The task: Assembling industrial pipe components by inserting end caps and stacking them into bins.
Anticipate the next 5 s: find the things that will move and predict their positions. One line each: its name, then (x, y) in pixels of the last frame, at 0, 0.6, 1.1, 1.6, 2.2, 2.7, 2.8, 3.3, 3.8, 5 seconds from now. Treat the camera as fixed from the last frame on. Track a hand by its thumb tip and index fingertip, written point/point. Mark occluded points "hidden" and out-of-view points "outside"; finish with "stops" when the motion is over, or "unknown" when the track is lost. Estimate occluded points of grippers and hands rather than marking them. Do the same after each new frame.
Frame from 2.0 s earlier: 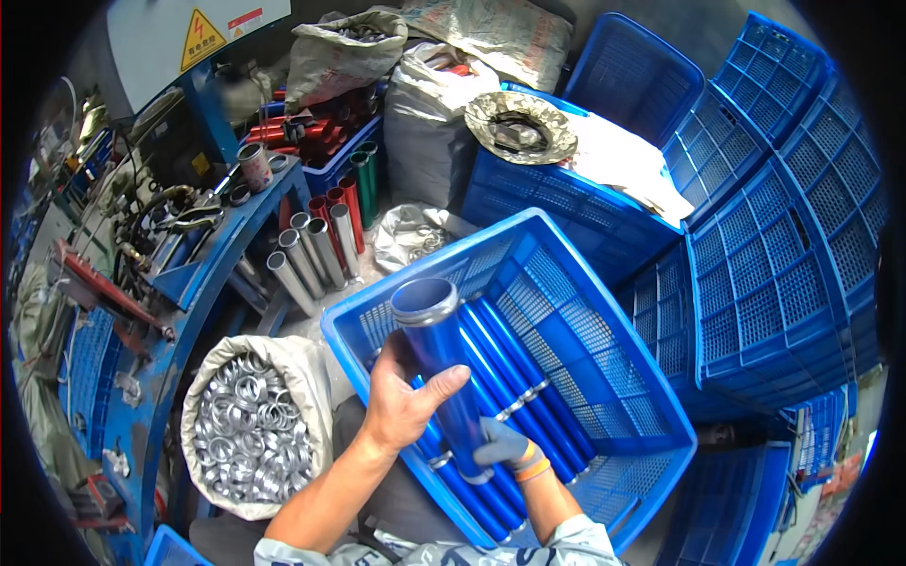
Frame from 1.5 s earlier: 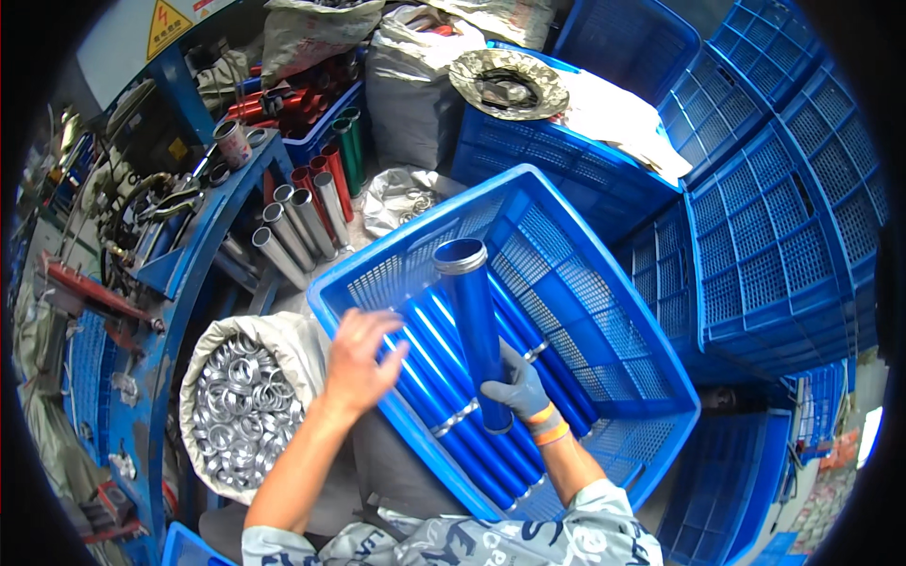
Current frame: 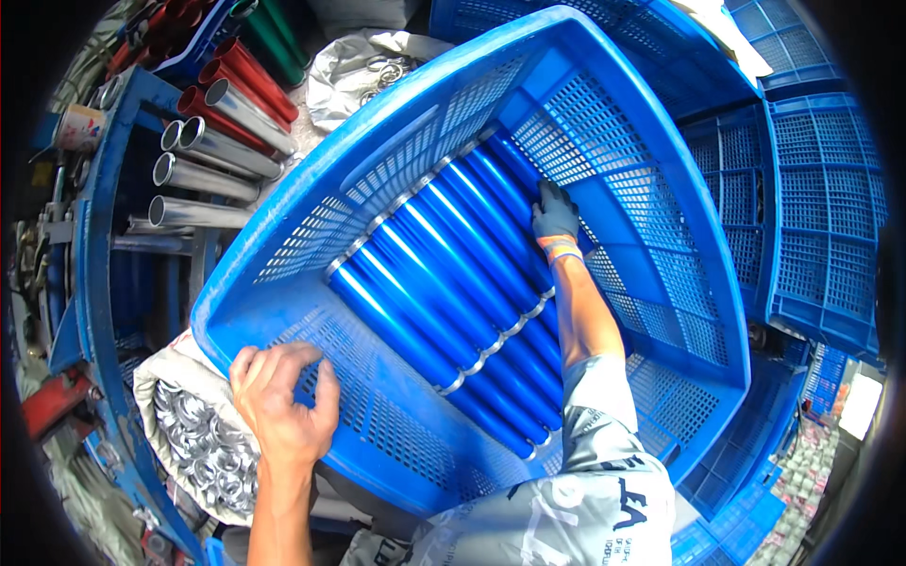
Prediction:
left hand: (322, 366)/(316, 360) (342, 402)/(335, 392) unknown
right hand: (537, 203)/(547, 178) (419, 266)/(432, 232) (287, 544)/(270, 510) (275, 510)/(274, 491) (276, 532)/(250, 513) (296, 551)/(271, 528) (298, 551)/(271, 527) (290, 532)/(272, 514) (224, 543)/(224, 530) outside

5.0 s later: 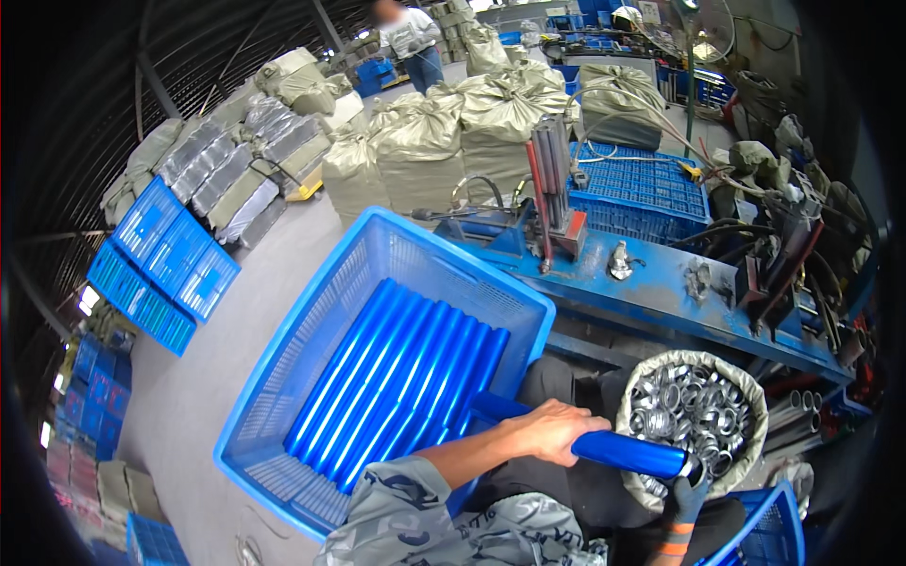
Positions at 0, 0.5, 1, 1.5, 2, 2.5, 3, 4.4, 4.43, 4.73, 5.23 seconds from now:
blue metal tube: (580, 440) (603, 426) (615, 427) (613, 432) (618, 436) (593, 398) (623, 416) (620, 416) (619, 416) (614, 405) (661, 327)
silver threaded end ring: (691, 467) (694, 446) (694, 461) (692, 455) (690, 460) (503, 271) (521, 348) (502, 351) (502, 352) (517, 345) (653, 258)
silver threaded end ring: hidden (694, 458) (698, 453) (701, 445) (703, 437) (707, 459) (695, 457) (675, 451) (675, 451) (685, 440) (683, 424)
left hand: (578, 455)/(609, 429) (576, 435)/(604, 407) (581, 434)/(613, 409) (577, 438)/(610, 416) (584, 442)/(618, 419) (567, 386)/(578, 368) (577, 390)/(594, 384) (572, 397)/(584, 389) (573, 397)/(584, 389) (577, 385)/(588, 378) (661, 373)/(654, 350)
right hand: (682, 474)/(689, 457) (677, 466)/(685, 439) (665, 481)/(688, 442) (669, 472)/(688, 438) (693, 463)/(693, 440) (726, 466)/(705, 452) (702, 472)/(703, 448) (665, 466)/(685, 435) (665, 466)/(684, 435) (674, 464)/(692, 426) (683, 451)/(697, 442)

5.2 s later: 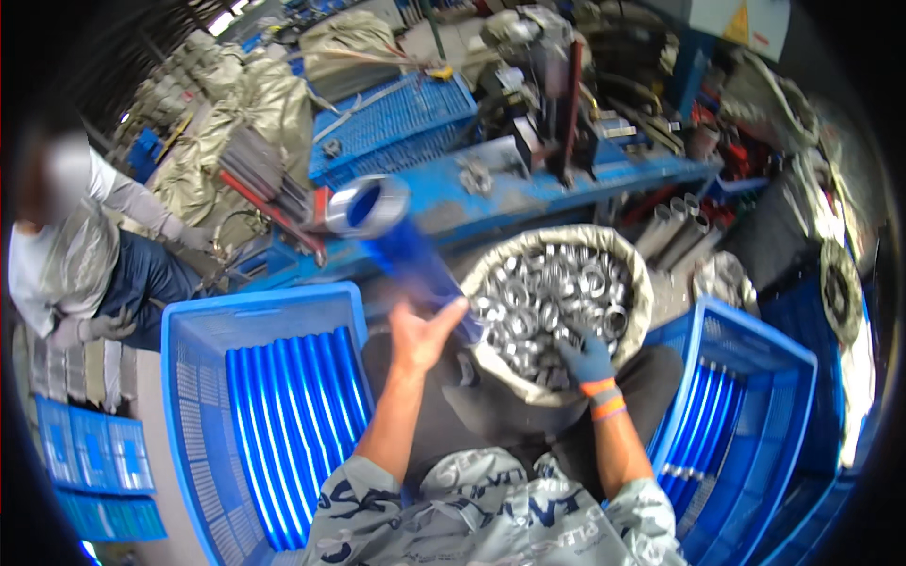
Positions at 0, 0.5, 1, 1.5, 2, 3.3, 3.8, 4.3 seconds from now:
blue metal tube: (418, 269) (426, 235) (422, 173) stops
blue metal tube: hidden hidden hidden hidden hidden (295, 379) (397, 366) (438, 371)
silver threaded end ring: (367, 207) (360, 161) (333, 207) (341, 209) stops
silver threaded end ring: (519, 341) (507, 325) (508, 146) (512, 151) hidden (507, 153) stops
left hand: (460, 305)/(442, 286) (465, 261)/(451, 246) (419, 164)/(426, 171) (427, 171)/(433, 180) (382, 319)/(374, 313) (317, 377)/(297, 371) (420, 377)/(409, 336) (441, 388)/(449, 347)
right hand: (560, 343)/(572, 324) (557, 341)/(568, 326) (550, 345)/(558, 328) (553, 341)/(560, 323) (555, 356)/(561, 319) (561, 338)/(569, 329) (591, 328)/(586, 317) (568, 359)/(560, 331)

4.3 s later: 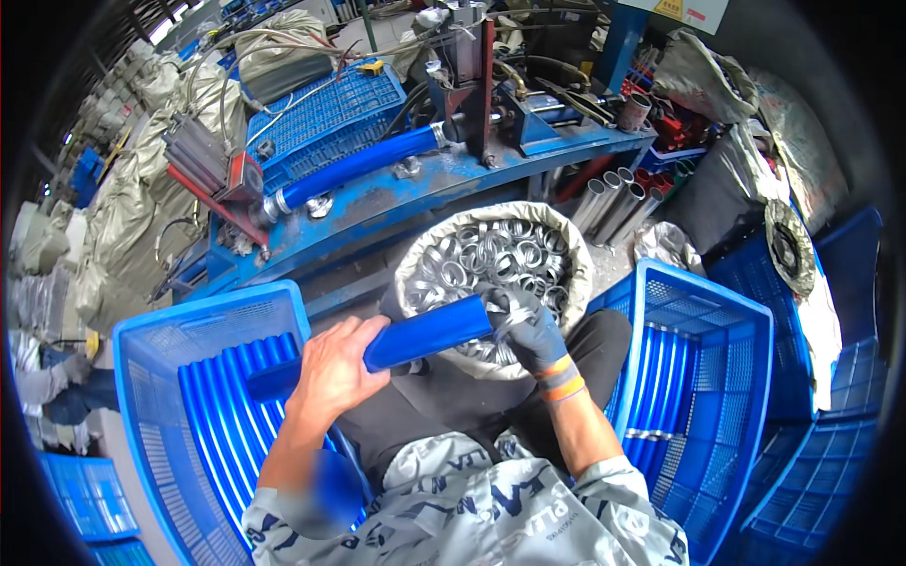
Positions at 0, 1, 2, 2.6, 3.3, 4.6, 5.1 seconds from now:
blue metal tube: (361, 164) (361, 164) (361, 164) (361, 164) (298, 153) (667, 395) (672, 389)
blue metal tube: (375, 350) (357, 349) (347, 358) (320, 335) (292, 336) (357, 160) (359, 162)
silver threaded end ring: (280, 202) (280, 202) (280, 202) (280, 202) (206, 178) (698, 326) hidden
silver threaded end ring: (439, 134) (439, 134) (439, 134) (439, 134) (400, 129) hidden hidden
silver threaded end ring: (497, 308) (432, 286) (225, 381) (226, 370) (202, 366) (286, 198) hidden
silver threaded end ring: hidden (508, 315) (470, 327) (404, 291) (365, 281) hidden hidden
left hand: (381, 367)/(383, 324) (370, 363)/(359, 323) (308, 368)/(326, 349) (283, 352)/(304, 334) (286, 356)/(298, 344) (337, 157)/(349, 177) (305, 241)/(306, 241)
right hand: (506, 324)/(495, 298) (505, 311)/(492, 303) (469, 361)/(474, 297) (434, 293)/(422, 252) (354, 150)/(346, 114) (657, 415)/(681, 407) (626, 391)/(645, 386)

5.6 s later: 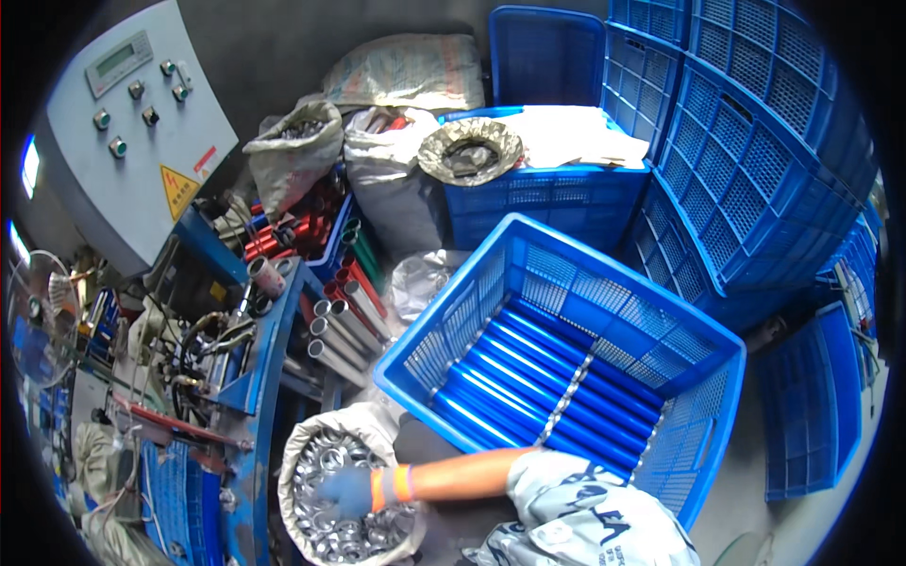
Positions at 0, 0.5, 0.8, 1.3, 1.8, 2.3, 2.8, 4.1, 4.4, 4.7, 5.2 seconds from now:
silver threaded end ring: hidden hidden hidden hidden hidden hidden (341, 536) (346, 543) (349, 553) hidden outside
silver threaded end ring: hidden hidden hidden hidden hidden hidden hidden hidden (319, 518) (319, 525) (343, 548)
left hand: (378, 453)/(377, 452) (336, 464)/(335, 464) (340, 471)/(338, 472) (334, 459)/(331, 462) outside outside outside outside outside outside outside
right hand: (343, 504)/(324, 483) (391, 531)/(379, 523) (383, 528)/(368, 516) (378, 529)/(371, 525) (374, 524)/(365, 509) (372, 506)/(369, 497) (344, 526)/(331, 519) (358, 554)/(333, 536) (332, 522)/(319, 518) (335, 523)/(325, 522) (355, 563)/(322, 529)

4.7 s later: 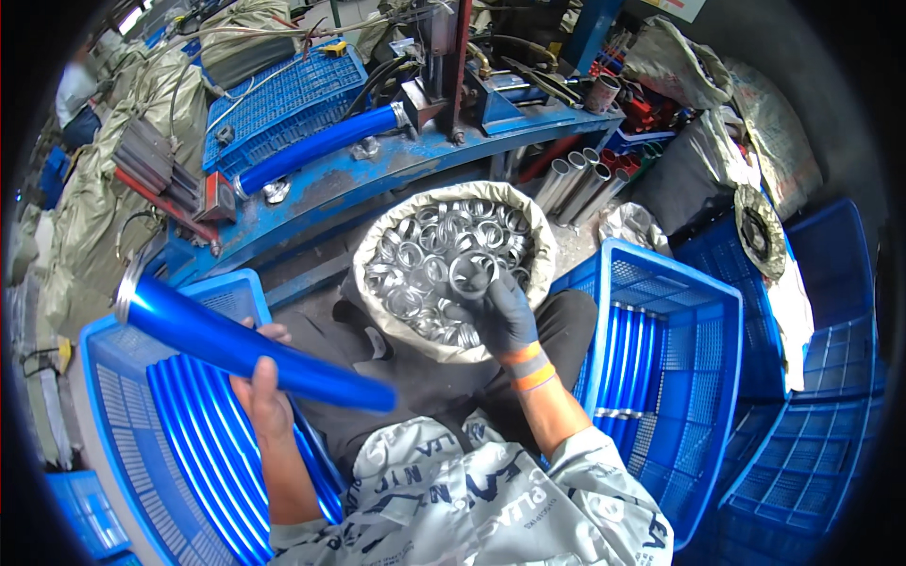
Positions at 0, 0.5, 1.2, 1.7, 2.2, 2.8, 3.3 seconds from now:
blue metal tube: (317, 144) (317, 144) (317, 144) (314, 146) (528, 65) (682, 274) (636, 377)
blue metal tube: (255, 354) (328, 340) (309, 308) (222, 360) (299, 230) (309, 142) (319, 135)
silver threaded end ring: (238, 185) (238, 185) (238, 185) (319, 84) outside (690, 179) (651, 306)
silver threaded end ring: (129, 290) (185, 367) (214, 349) (154, 416) (203, 258) (228, 191) (234, 182)
silver threaded end ring: (473, 273) (458, 313) (404, 272) (294, 299) (408, 205) (390, 105) hidden
left hand: (268, 360)/(258, 321) (276, 354)/(288, 323) (263, 333)/(285, 314) (217, 384)/(229, 364) (296, 243)/(295, 238) (305, 142)/(313, 155) (292, 165)/(295, 166)
right hand: (497, 290)/(478, 276) (454, 339)/(453, 276) (433, 239)/(428, 214) (348, 121)/(341, 107) (505, 151)/(519, 112) (669, 339)/(691, 317) (615, 409)/(634, 408)

